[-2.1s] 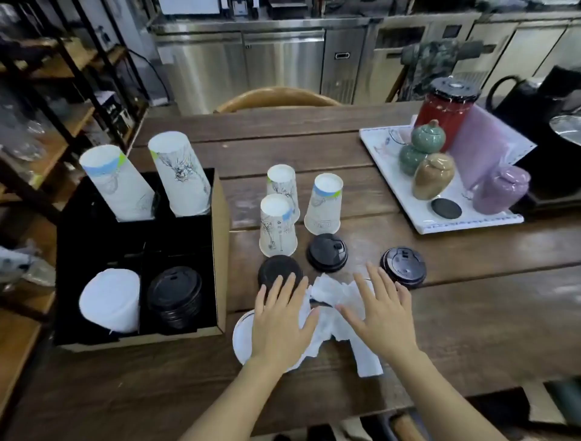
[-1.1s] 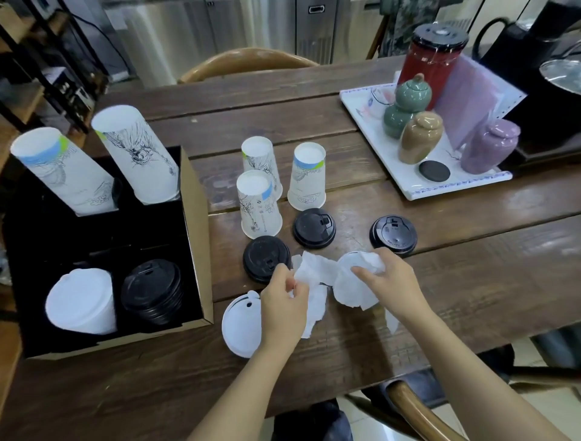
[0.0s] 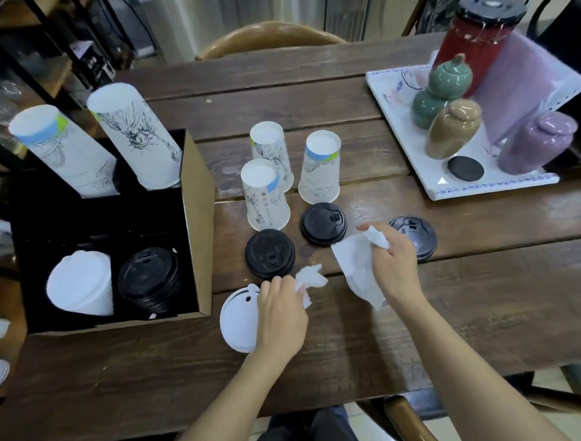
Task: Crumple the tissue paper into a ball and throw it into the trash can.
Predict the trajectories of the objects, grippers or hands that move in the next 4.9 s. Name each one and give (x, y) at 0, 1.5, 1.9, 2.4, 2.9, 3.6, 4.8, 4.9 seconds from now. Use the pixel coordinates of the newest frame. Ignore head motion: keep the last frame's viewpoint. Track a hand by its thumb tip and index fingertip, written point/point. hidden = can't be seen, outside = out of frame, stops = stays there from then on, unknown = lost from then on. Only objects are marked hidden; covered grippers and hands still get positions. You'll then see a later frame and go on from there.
white tissue paper: (309, 281) outside outside hidden hidden hidden hidden hidden
white tissue paper: (361, 264) outside outside outside (142, 432) hidden hidden hidden
left hand: (300, 285)/(298, 297) outside outside outside (119, 433)/(115, 426) (156, 421)/(144, 407) outside outside
right hand: (369, 235)/(355, 233) outside outside outside (146, 416)/(143, 420) (162, 416)/(152, 396) outside outside

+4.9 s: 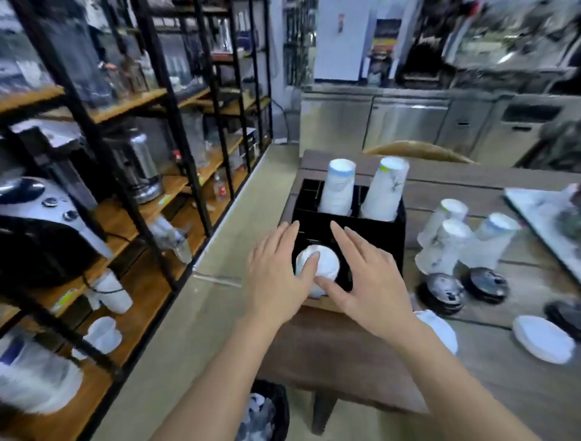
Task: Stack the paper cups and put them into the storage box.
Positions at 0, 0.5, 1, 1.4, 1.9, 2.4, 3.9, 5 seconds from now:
printed paper cup with blue band: (444, 247) (444, 247) (444, 247) (445, 249) (465, 228) (531, 199) (446, 224) (440, 116)
left hand: (319, 251)/(299, 219) (501, 237)/(462, 209) (499, 262)/(468, 238) (483, 253)/(451, 230) (501, 223)/(485, 201) (561, 188)/(551, 180) (442, 201)/(440, 213) (447, 94)/(429, 123)
right hand: (316, 276)/(332, 225) (509, 257)/(515, 218) (526, 279)/(525, 250) (478, 257)/(489, 232) (482, 225)/(483, 209) (540, 194)/(544, 182) (449, 223)/(457, 202) (428, 135)/(450, 104)

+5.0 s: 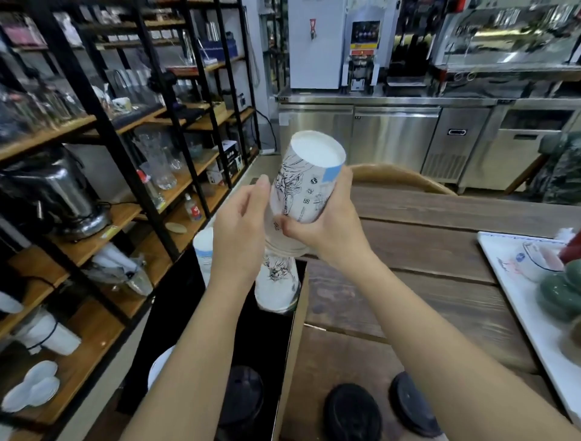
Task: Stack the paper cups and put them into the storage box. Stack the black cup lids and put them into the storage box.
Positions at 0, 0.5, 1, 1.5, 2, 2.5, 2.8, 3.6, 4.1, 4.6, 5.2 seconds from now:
printed paper cup with blue band: (304, 185) (272, 255) stops
black cup lid: (352, 414) (352, 414) (352, 414) (352, 414) (356, 418) (418, 425) (487, 419) (454, 389) (426, 399) (424, 405) (513, 409)
left hand: (268, 173)/(276, 203) (251, 250)/(269, 270) (253, 267)/(255, 267) (340, 417)/(312, 376) (346, 415)/(342, 392) (414, 401)/(423, 379) (412, 424)/(440, 371) (392, 351)/(385, 352) (404, 363)/(398, 371) (423, 410)/(409, 382) (511, 411)/(485, 387)
right hand: (276, 220)/(319, 167) (257, 283)/(280, 247) (282, 288)/(308, 248) (353, 406)/(372, 406) (359, 416)/(373, 413) (413, 419)/(414, 389) (486, 410)/(489, 402) (469, 398)/(460, 397) (436, 401)/(447, 415) (428, 414)/(436, 402) (520, 423)/(527, 405)

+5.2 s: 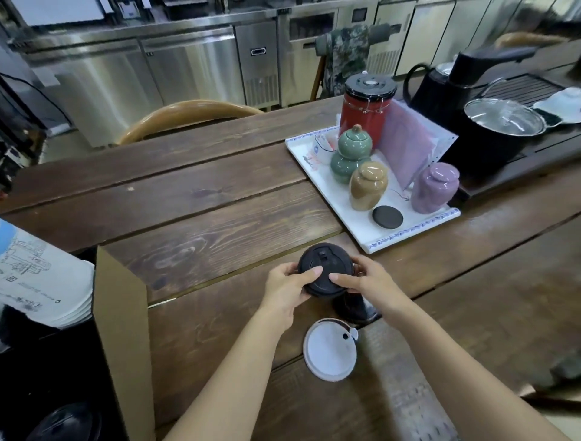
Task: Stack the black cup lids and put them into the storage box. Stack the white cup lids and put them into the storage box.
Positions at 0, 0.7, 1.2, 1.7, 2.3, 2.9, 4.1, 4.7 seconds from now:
black cup lid: (325, 268) (362, 292) (353, 287) (285, 287) (25, 399) outside outside outside
white cup lid: outside outside outside outside outside outside outside (255, 416)
left hand: (322, 271)/(308, 263) (356, 285)/(351, 287) (351, 294)/(339, 281) (279, 291)/(270, 281) outside/(15, 400) outside outside (241, 426)/(233, 414)
right hand: (328, 276)/(333, 259) (362, 297)/(363, 294) (352, 296)/(364, 282) (294, 283)/(294, 273) (45, 378)/(83, 355) (13, 437)/(65, 426) outside (265, 402)/(272, 400)

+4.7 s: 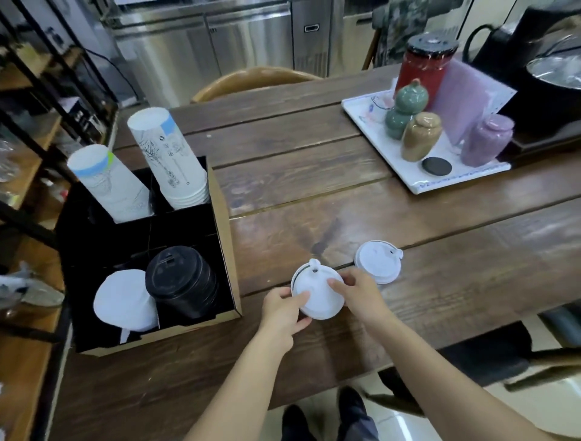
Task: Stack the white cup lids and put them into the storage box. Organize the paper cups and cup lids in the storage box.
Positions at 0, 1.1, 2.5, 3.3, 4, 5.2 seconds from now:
white cup lid: (318, 290) (381, 260) (109, 231) (91, 291) (100, 289) (96, 293)
left hand: (308, 292)/(300, 289) (378, 251)/(358, 244) (84, 231)/(87, 226) (85, 291)/(82, 298) (95, 287)/(90, 304) (74, 204)/(79, 196)
right hand: (328, 279)/(332, 281) (390, 264)/(395, 268) (138, 212)/(148, 201) (114, 277)/(130, 266) (118, 268)/(124, 267) (133, 184)/(135, 184)

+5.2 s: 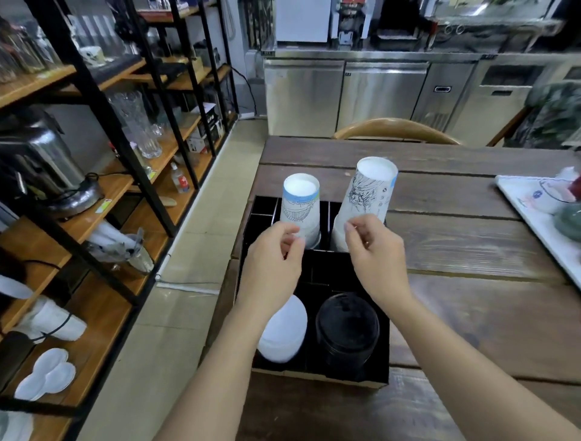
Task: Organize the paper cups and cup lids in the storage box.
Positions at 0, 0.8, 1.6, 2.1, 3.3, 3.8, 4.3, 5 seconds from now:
left hand: (302, 232)/(301, 223) (388, 186)/(377, 172) (274, 183)/(282, 184) (284, 191)/(303, 196) (342, 308)/(313, 307) (346, 318)/(331, 309) (327, 297)/(331, 297) (339, 305)/(329, 288)
right hand: (347, 226)/(344, 224) (350, 246)/(371, 200) (292, 249)/(307, 204) (292, 243)/(307, 203) (361, 301)/(368, 313) (361, 314)/(360, 300) (358, 302)/(360, 309) (355, 315)/(360, 317)

